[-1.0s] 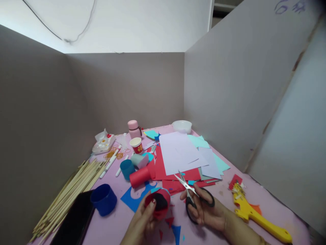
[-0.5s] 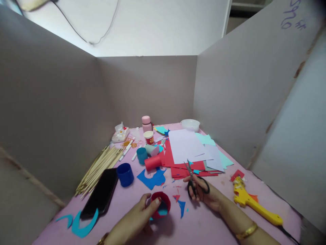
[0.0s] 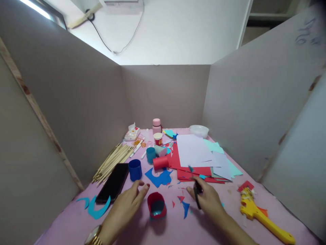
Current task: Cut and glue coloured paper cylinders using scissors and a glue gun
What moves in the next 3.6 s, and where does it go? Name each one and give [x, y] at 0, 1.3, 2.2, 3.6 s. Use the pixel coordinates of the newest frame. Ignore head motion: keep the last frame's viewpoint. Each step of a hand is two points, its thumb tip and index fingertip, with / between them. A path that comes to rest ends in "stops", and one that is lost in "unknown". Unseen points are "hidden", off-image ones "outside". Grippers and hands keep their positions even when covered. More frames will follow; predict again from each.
red paper cylinder: [161, 163] [163, 161] [157, 155] [136, 159]
left hand: [148, 186]/[148, 187] [166, 167]/[167, 160] [164, 155]/[163, 147] [135, 149]/[133, 144]
right hand: [187, 187]/[189, 180] [196, 189]/[194, 176] stops

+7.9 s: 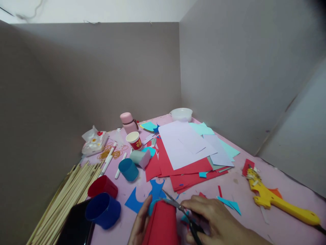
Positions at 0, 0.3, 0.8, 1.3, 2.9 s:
red paper cylinder with teal base: [162, 224] [160, 224] [160, 226] [162, 227] [165, 236]
left hand: [152, 220]/[150, 194] [153, 216]/[152, 192] [146, 211]/[149, 194] [145, 213]/[148, 198] outside/[153, 198]
right hand: [191, 239]/[179, 217] [189, 239]/[186, 229] [194, 238]/[179, 219] [196, 241]/[187, 231] outside/[172, 213]

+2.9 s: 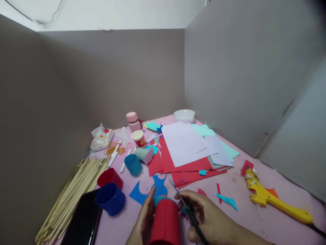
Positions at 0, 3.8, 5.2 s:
black-handled scissors: [186, 206] [186, 213] [186, 211]
red paper cylinder with teal base: [166, 221] [152, 213] [159, 219]
left hand: [158, 243]/[155, 190] [144, 207]/[148, 187] [152, 217]/[153, 193]
right hand: [186, 244]/[173, 202] [185, 232]/[183, 227] [190, 227]/[182, 219]

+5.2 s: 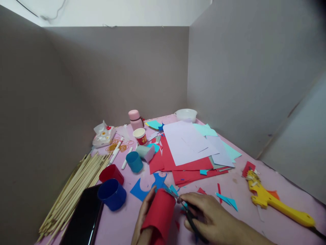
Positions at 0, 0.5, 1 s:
right hand: [190, 225]/[182, 216] [189, 227]/[183, 220] [188, 227]/[189, 225]

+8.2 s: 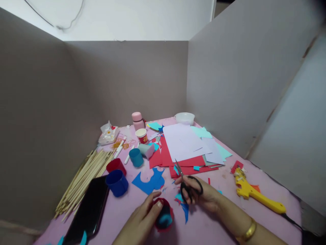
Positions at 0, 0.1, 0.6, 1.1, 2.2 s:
black-handled scissors: [184, 183] [185, 183] [184, 198] [193, 189] [185, 189]
red paper cylinder with teal base: hidden [164, 219] [160, 227] stops
right hand: [182, 177]/[176, 185] [183, 175]/[177, 184] [190, 203]/[174, 204] [198, 182]/[181, 199] [180, 195]/[173, 190]

